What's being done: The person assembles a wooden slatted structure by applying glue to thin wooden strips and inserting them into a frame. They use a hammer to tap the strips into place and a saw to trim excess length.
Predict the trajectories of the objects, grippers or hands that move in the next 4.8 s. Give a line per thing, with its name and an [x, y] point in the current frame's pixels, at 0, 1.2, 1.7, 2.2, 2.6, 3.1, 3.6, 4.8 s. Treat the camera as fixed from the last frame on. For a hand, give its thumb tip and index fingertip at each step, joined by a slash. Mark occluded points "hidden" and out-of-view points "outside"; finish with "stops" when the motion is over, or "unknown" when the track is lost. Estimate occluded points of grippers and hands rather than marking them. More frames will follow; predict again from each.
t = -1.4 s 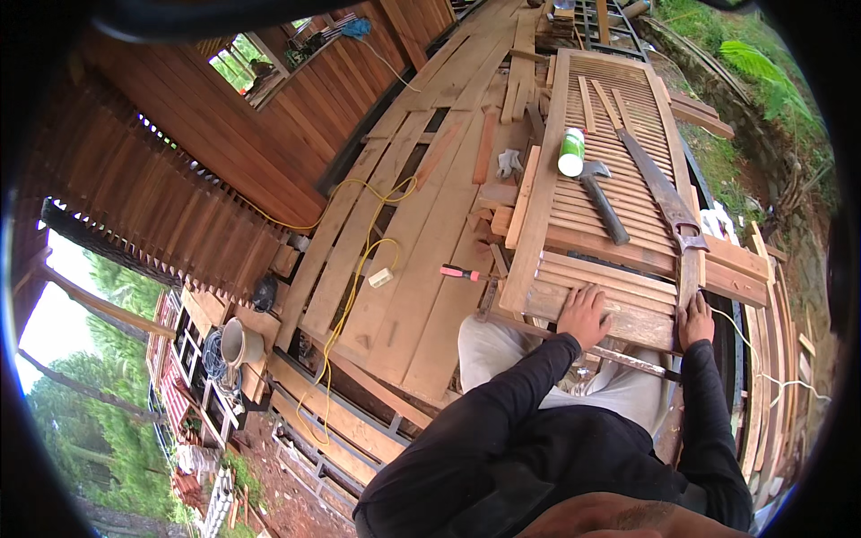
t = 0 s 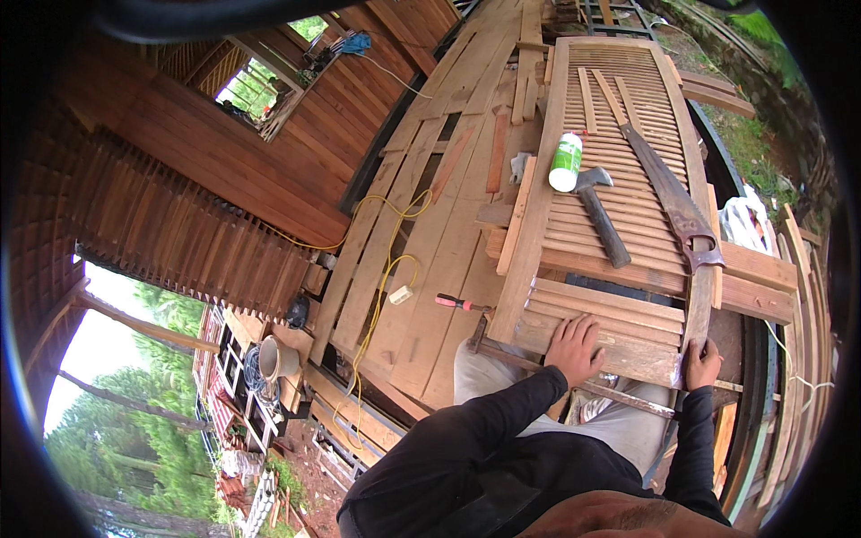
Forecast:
left hand: [601, 352]/[595, 324] [606, 345]/[600, 320] [607, 346]/[601, 319] [607, 346]/[601, 322] [604, 347]/[598, 324] [602, 347]/[598, 323] [602, 347]/[598, 325] outside
right hand: [695, 341]/[701, 339] [706, 333]/[710, 317] [723, 330]/[719, 335] [722, 328]/[719, 339] [717, 331]/[717, 338] [713, 334]/[716, 340] [711, 325]/[711, 332] [711, 322]/[710, 332]

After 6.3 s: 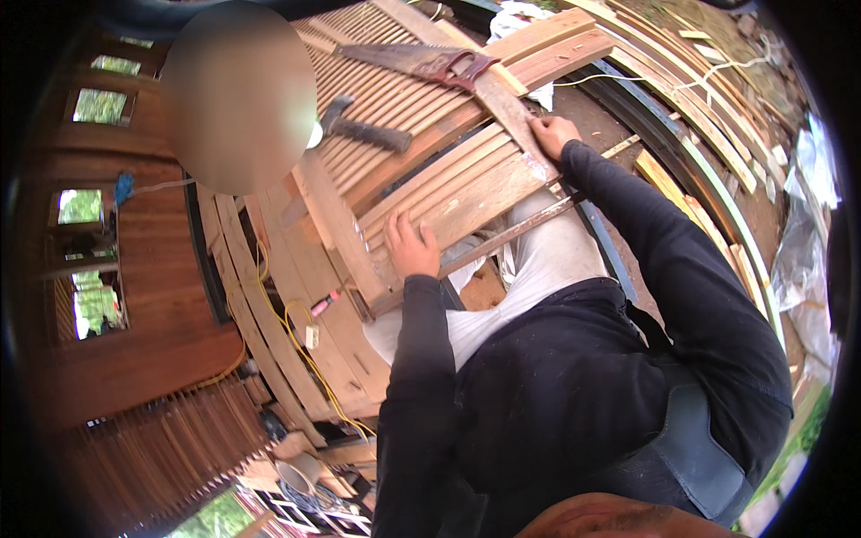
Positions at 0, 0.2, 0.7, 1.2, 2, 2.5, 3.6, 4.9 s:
hand saw with reddish-brown handle: [417, 61] [417, 61] [417, 61] [417, 61] [417, 61] [415, 56] [433, 47] [446, 44]
left hand: [423, 226]/[405, 213] [427, 225]/[411, 216] [430, 225]/[418, 220] [431, 227]/[420, 222] [428, 218]/[424, 219] [426, 218]/[420, 219] [453, 235]/[430, 216] [456, 228]/[424, 213]
right hand: [528, 118]/[538, 128] [533, 115]/[544, 126] [535, 115]/[548, 122] [535, 115]/[546, 123] [554, 113]/[554, 105] [457, 86]/[461, 72] [475, 88]/[483, 79] [348, 60]/[352, 54]

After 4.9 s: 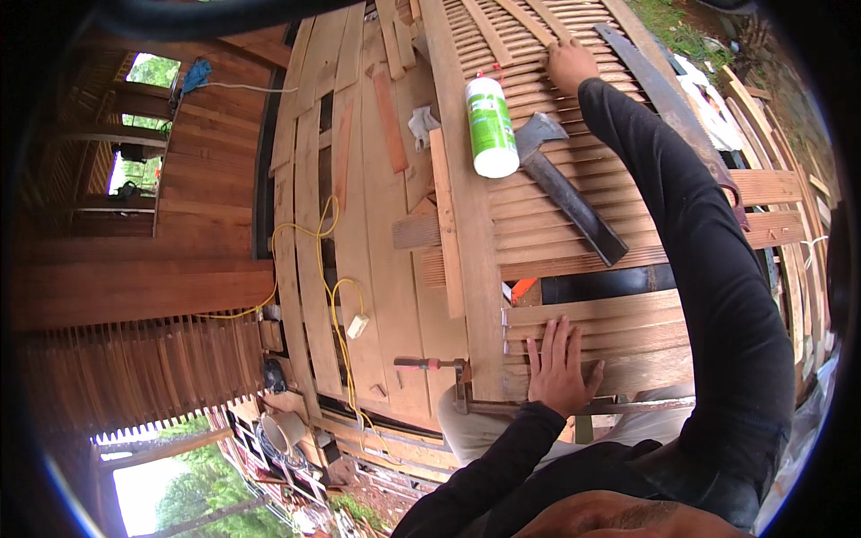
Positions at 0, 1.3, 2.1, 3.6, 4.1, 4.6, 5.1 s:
thin wooden slat: [546, 17] [718, 387] [638, 282] [620, 275] [622, 269] [613, 270] [615, 268]
left hand: [598, 363]/[576, 327] [635, 372]/[632, 343] [581, 282]/[602, 259] [583, 280]/[603, 258] [582, 278]/[601, 256] [613, 282]/[610, 254] [614, 279]/[610, 254]
right hand: [551, 57]/[555, 51] [783, 357]/[780, 347] [701, 263]/[709, 245] [696, 262]/[706, 246] [704, 263]/[706, 248] [706, 263]/[707, 251] [705, 267]/[706, 255]

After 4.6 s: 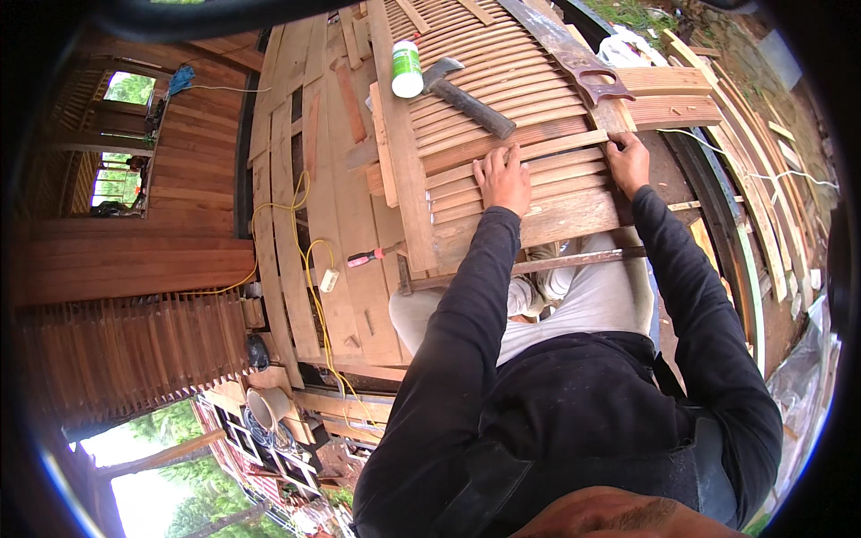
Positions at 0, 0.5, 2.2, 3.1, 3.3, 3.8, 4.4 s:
thin wooden slat: [519, 155] [521, 154] [495, 163] [535, 163] [535, 161] [414, 227] [431, 258]
green and white glue bottle with red nozzle: [406, 69] [406, 69] [410, 62] [741, 238] [734, 243] [771, 174] [686, 187]
left hand: [525, 168]/[516, 146] [525, 165]/[517, 146] [540, 190]/[515, 165] [505, 177]/[496, 158] [510, 179]/[497, 155] [402, 223]/[405, 210] [436, 253]/[429, 236]
right hand: [610, 141]/[611, 134] [610, 143]/[610, 137] [411, 79]/[411, 60] [780, 232]/[766, 206] [756, 234]/[747, 218] [804, 194]/[787, 139] [675, 218]/[670, 155]

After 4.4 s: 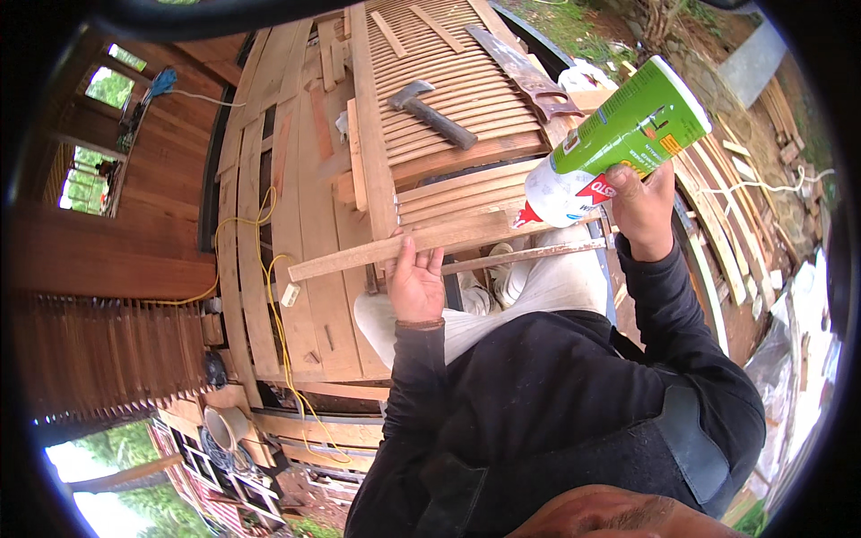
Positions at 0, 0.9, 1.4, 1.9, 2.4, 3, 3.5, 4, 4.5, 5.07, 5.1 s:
thin wooden slat: [401, 245] [388, 253] [387, 253] [382, 256] [386, 254] [390, 255] [386, 258] [363, 278] [355, 283] [349, 285] [349, 287]
green and white glue bottle with red nozzle: [612, 145] [585, 136] [584, 139] [584, 143] [600, 136] [603, 141] [601, 139] [567, 187] [555, 202] [561, 177] [559, 177]
left hand: [405, 241]/[399, 228] [405, 247]/[397, 233] [402, 249]/[394, 233] [393, 251]/[386, 236] [388, 255]/[381, 239] [381, 257]/[378, 242] [378, 262]/[372, 250] [346, 257]/[356, 261] [337, 263]/[348, 269] [327, 269]/[339, 272] [326, 269]/[338, 273]
right hand: [607, 170]/[601, 132] [580, 159]/[578, 117] [583, 156]/[575, 123] [584, 162]/[577, 125] [622, 147]/[606, 113] [623, 146]/[601, 113] [621, 149]/[594, 111] [592, 202]/[564, 158] [571, 226]/[550, 174] [571, 193]/[559, 157] [572, 186]/[561, 153]

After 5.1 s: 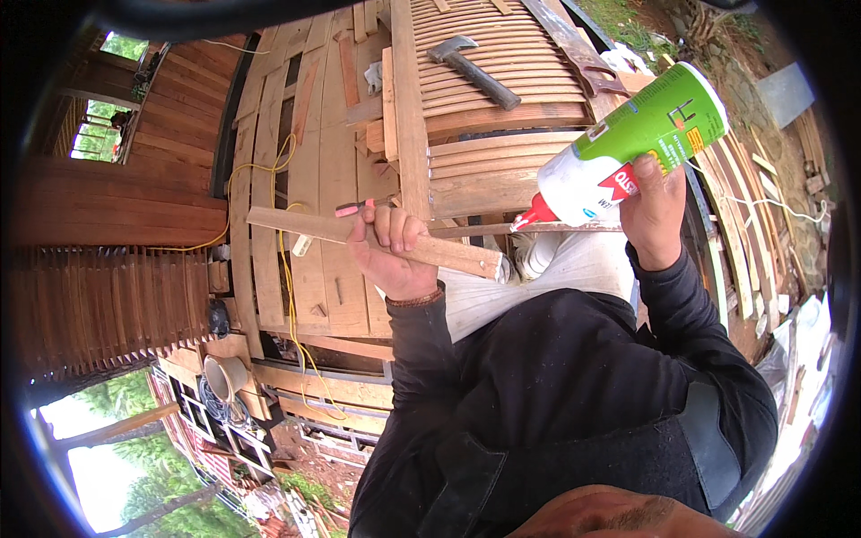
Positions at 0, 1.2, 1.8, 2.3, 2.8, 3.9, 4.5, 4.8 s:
thin wooden slat: [377, 238] [353, 247] [339, 260] [328, 275] [315, 282] [285, 274] stops
green and white glue bottle with red nozzle: [628, 149] [492, 68] [409, 54] [404, 51] [387, 64] stops
left hand: [352, 216]/[365, 221] [358, 233]/[368, 235] [359, 253]/[370, 248] [336, 269]/[346, 260] [314, 277]/[324, 268] [349, 257]/[354, 261] [355, 248]/[359, 254] [356, 246]/[360, 251]
right hand: [637, 162]/[623, 126] [501, 103]/[493, 54] [411, 71]/[404, 65] [413, 80]/[406, 76] [406, 161]/[401, 157] [459, 275]/[456, 271] [465, 268]/[457, 262] [468, 263]/[463, 256]

